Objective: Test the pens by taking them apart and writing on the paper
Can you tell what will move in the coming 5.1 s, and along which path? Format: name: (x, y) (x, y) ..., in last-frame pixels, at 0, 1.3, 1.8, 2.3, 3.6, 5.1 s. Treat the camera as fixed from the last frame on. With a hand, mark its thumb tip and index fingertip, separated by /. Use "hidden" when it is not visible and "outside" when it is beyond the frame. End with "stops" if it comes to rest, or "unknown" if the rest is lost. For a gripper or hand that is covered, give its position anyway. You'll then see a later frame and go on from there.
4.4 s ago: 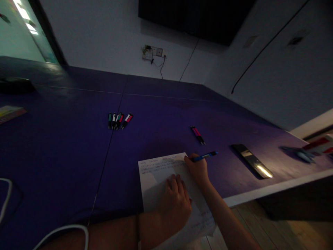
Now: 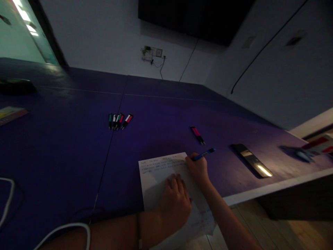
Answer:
blue pen: (201, 156) (210, 157) (207, 157) (204, 156) stops
right hand: (188, 158)/(190, 163) (192, 153)/(199, 161) (188, 155)/(192, 163) stops

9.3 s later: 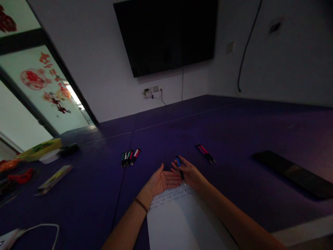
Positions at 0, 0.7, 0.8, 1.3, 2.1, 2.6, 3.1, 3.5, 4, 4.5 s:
left hand: (164, 165)/(178, 176) (165, 165)/(183, 180) (166, 166)/(183, 180) (168, 170)/(187, 180) (165, 168)/(183, 176) stops
right hand: (179, 168)/(180, 157) (179, 167)/(179, 156) (179, 167)/(180, 156) (186, 157)/(182, 157) (192, 154)/(181, 155) (193, 154)/(181, 156) stops

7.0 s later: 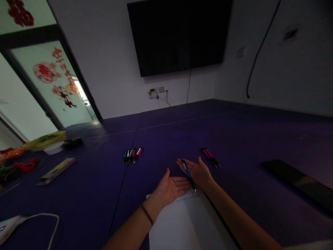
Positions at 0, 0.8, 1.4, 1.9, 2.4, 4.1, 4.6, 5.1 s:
blue pen: (189, 176) (189, 176) (189, 174) (189, 174) (188, 176) hidden (201, 158) (197, 158)
right hand: (197, 158)/(183, 158) (196, 158)/(183, 158) (198, 157)/(182, 158) (197, 158)/(183, 157) (184, 167)/(182, 160) (185, 165)/(179, 157) (206, 163)/(200, 159) (202, 164)/(197, 161)

